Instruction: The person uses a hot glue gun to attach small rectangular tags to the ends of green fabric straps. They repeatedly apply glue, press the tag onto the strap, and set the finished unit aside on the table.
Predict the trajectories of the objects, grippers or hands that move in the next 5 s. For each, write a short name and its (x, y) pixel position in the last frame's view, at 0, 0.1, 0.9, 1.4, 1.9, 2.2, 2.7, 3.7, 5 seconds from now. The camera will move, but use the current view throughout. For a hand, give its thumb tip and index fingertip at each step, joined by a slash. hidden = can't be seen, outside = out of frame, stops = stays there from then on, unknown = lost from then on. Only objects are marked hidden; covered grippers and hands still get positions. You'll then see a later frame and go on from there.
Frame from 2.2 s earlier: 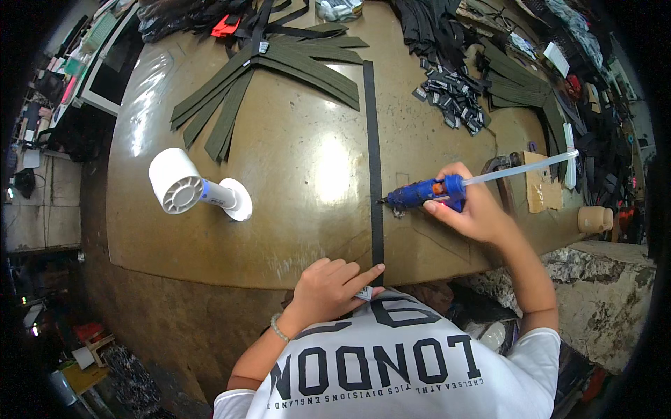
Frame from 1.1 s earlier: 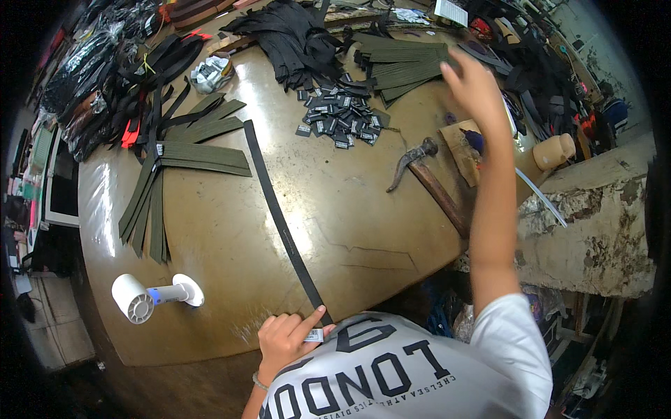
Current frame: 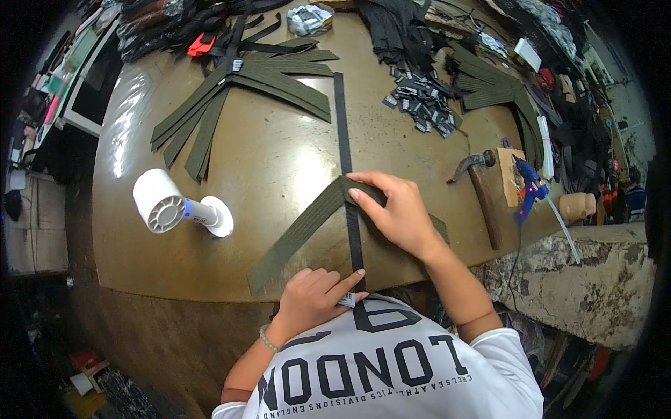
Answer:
blue hot glue gun: (529, 185) (529, 185) (529, 185) (532, 182) (414, 207) (410, 205) (428, 249) (542, 193) (542, 193)
long black strap: (347, 168) (346, 168) (359, 193) stops
green V-shaped strap: (346, 190) (348, 192) (347, 200) (355, 203) (360, 218) stops
bunch of white printed labels: (347, 300) (347, 300) (341, 257) (339, 242) (347, 257) (347, 257) (343, 257) (320, 251) (336, 249)
left hand: (362, 297)/(363, 271) (361, 296)/(362, 271) (347, 250)/(353, 223) (336, 235)/(351, 210) (342, 252)/(351, 223) (344, 247)/(350, 223) (344, 242)/(349, 224) (321, 250)/(325, 234) (336, 253)/(342, 225)
right hand: (351, 190)/(347, 172) (357, 196)/(354, 179) (360, 218)/(345, 195) (532, 179)/(537, 182) (409, 219)/(424, 190) (407, 218)/(421, 192) (428, 266)/(438, 239) (429, 117)/(434, 114) (382, 226)/(379, 212)

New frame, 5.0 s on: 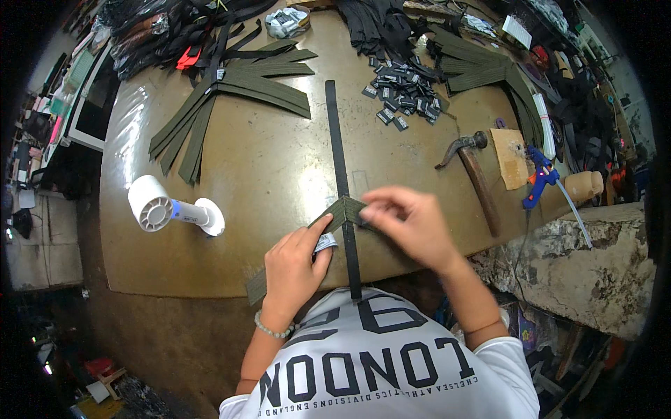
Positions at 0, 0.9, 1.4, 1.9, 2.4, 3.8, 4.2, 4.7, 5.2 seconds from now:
long black strap: (343, 185) (342, 183) (341, 171) (342, 170) (341, 172) (375, 178) (298, 200) (289, 207) (346, 210)
green V-shaped strap: (347, 208) (347, 208) (344, 214) (357, 215) (346, 211) (372, 219) (308, 243) (307, 258) (354, 265)
bunch of white printed labels: (325, 242) (327, 229) (326, 215) (346, 221) (319, 222) (330, 233) (272, 252) (267, 261) (320, 271)
left hand: (326, 246)/(329, 218) (338, 232)/(335, 220) (346, 220)/(326, 207) (350, 228)/(346, 198) (323, 227)/(317, 190) (337, 236)/(331, 221) (294, 248)/(285, 249) (287, 256)/(283, 262) (336, 267)/(327, 265)
right hand: (367, 216)/(364, 202) (354, 213)/(355, 206) (352, 202)/(346, 191) (349, 180)/(350, 173) (469, 174)/(482, 166) (363, 217)/(370, 224) (384, 200)/(388, 174) (416, 197)/(394, 219) (358, 180)/(333, 173)

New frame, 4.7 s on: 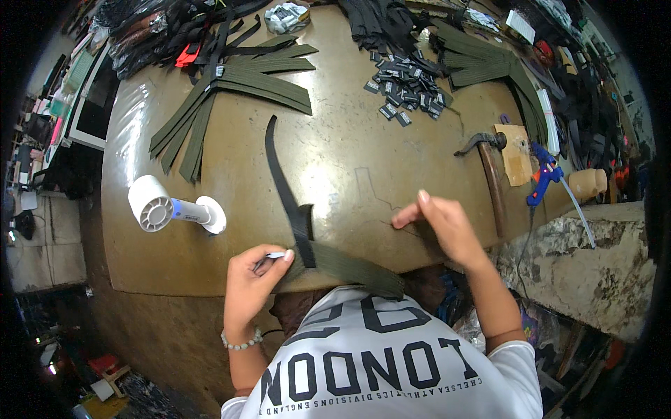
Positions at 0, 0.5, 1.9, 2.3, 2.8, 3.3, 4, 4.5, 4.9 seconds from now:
blue hot glue gun: (547, 170) (547, 170) (547, 170) (547, 170) (547, 170) (398, 184) (406, 241) (540, 169) (540, 169)
long black strap: (290, 204) (349, 208) (342, 234) (349, 246) (345, 235) stops
green V-shaped strap: (309, 256) (356, 263) (341, 204) stops
bunch of white printed labels: (269, 259) (323, 269) (325, 219) (338, 218) (319, 222) (333, 239) (327, 235) (307, 221) (298, 222)
left hand: (290, 254)/(285, 260) (338, 265)/(329, 262) (325, 213)/(325, 195) (329, 221)/(342, 189) (323, 219)/(322, 198) (329, 240)/(334, 213) (325, 236)/(328, 209) (287, 204)/(297, 192) (280, 210)/(289, 181)
right hand: (419, 194)/(397, 216) (361, 177)/(335, 170) (350, 224)/(340, 206) (362, 258)/(347, 246) (548, 178)/(556, 182) (397, 196)/(406, 175) (418, 244)/(421, 220) (493, 201)/(485, 208) (338, 231)/(327, 229)

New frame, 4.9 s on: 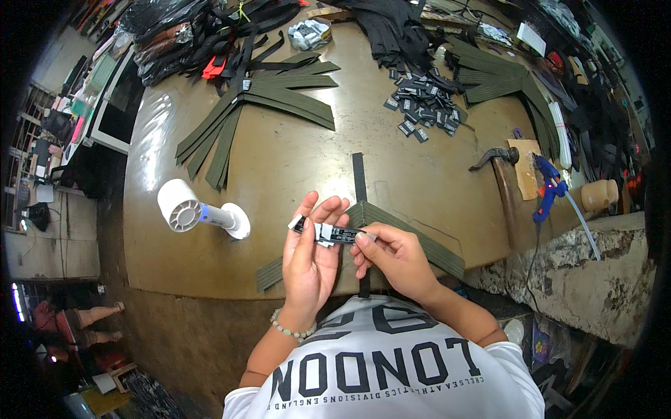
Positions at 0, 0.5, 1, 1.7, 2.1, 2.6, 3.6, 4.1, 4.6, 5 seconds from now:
long black strap: (362, 194) (362, 194) (362, 194) (362, 194) (362, 194) (362, 194) (376, 233) (358, 163) stops
bunch of white printed labels: (320, 230) (318, 232) (326, 255) (337, 241) (335, 224) (340, 220) (353, 220) (361, 226) (327, 241) (329, 233)
white and black printed label: (353, 236) (349, 247) (363, 250) (361, 229) (358, 217) (361, 213) hidden hidden (352, 216) (352, 216)
claw hammer: (504, 185) (504, 185) (504, 185) (504, 185) (504, 185) (504, 185) (504, 185) (504, 185) (391, 217) (412, 221)
left hand: (303, 218)/(312, 192) (319, 230)/(332, 221) (356, 250)/(348, 247) (354, 235)/(346, 234) (354, 222)/(342, 221) (353, 221)/(346, 217) (360, 223)/(353, 211) (361, 227)/(363, 201) (326, 238)/(328, 221) (334, 238)/(329, 224)
right hand: (357, 240)/(347, 239) (370, 240)/(363, 234) (367, 255)/(360, 246) (368, 228)/(370, 229) (364, 216)/(373, 215) (382, 244)/(398, 241) (374, 195)/(362, 192) (489, 163)/(500, 146) (388, 231)/(404, 225) (412, 232)/(425, 225)

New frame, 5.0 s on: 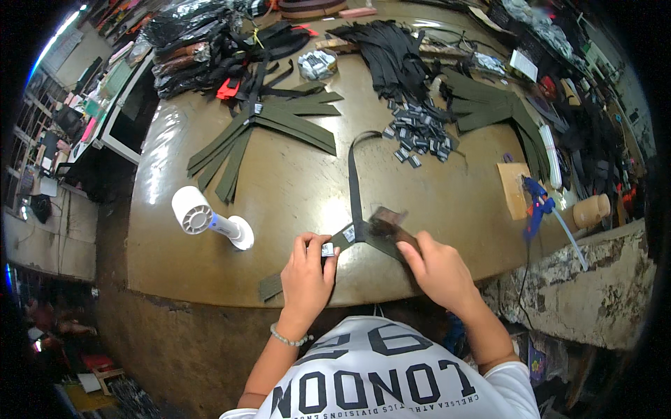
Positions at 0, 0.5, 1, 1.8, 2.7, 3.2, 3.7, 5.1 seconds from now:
long black strap: (354, 191) (407, 72) (245, 81) stops
green V-shaped strap: (360, 231) (348, 43) (244, 97) stops
bunch of white printed labels: (327, 249) (275, 48) hidden hidden hidden hidden (403, 92) (347, 297)
white and black printed label: (349, 234) (327, 45) (235, 101) stops
claw hammer: (404, 239) (483, 217) (479, 214) (477, 210) (478, 224) (478, 226) (479, 216) hidden
white portable fan: (211, 220) (211, 220) (211, 220) (220, 222) (293, 28) (295, 42) stops
long black strap: hidden hidden hidden hidden hidden hidden (401, 72) (365, 193)
left hand: (332, 254)/(327, 241) (255, 67)/(265, 48) (151, 179)/(162, 169) (237, 226)/(233, 217) (301, 38)/(292, 33) (301, 57)/(288, 60) (401, 93)/(397, 86) (356, 294)/(351, 289)
right hand: (404, 250)/(417, 245) (483, 218)/(494, 215) (479, 219)/(491, 215) (476, 218)/(489, 213) (477, 231)/(490, 227) (475, 234)/(488, 229) (475, 225)/(489, 223) (362, 108)/(364, 114)

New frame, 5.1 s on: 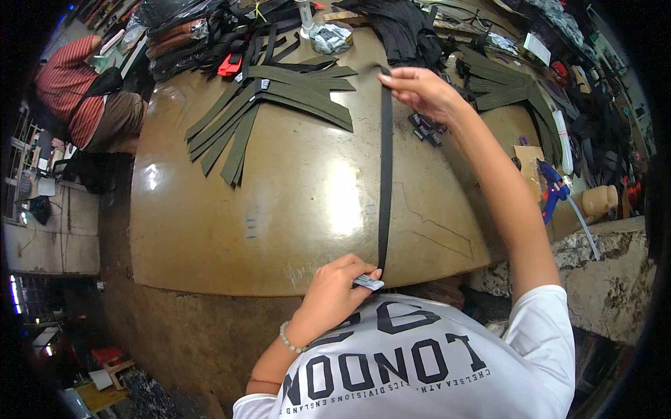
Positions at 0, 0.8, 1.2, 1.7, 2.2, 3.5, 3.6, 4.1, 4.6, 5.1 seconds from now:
blue hot glue gun: (554, 186) (554, 186) (519, 174) (430, 196) (407, 196) (550, 188) stops
bunch of white printed labels: (368, 282) (368, 309) (370, 310) (369, 310) (366, 307) (373, 305) (373, 304) (369, 307) (369, 310) (368, 242)
long black strap: (386, 173) (374, 180) stops
green V-shaped strap: hidden hidden hidden hidden hidden (510, 56) (499, 25) (380, 197) stops
left hand: (378, 278)/(372, 273) (384, 290)/(384, 277) (385, 292)/(387, 279) (384, 294)/(388, 281) (383, 292)/(382, 280) (391, 288)/(389, 277) (390, 289)/(387, 278) (385, 292)/(386, 279) (386, 294)/(385, 283) (367, 227)/(376, 206)
right hand: (381, 83)/(382, 89) (550, 208)/(554, 214) (516, 186)/(527, 166) (426, 213)/(435, 181) (432, 205)/(429, 180) (533, 67)/(534, 45) (526, 48)/(519, 22) (387, 205)/(383, 186) (389, 215)/(387, 196) (429, 216)/(425, 199)

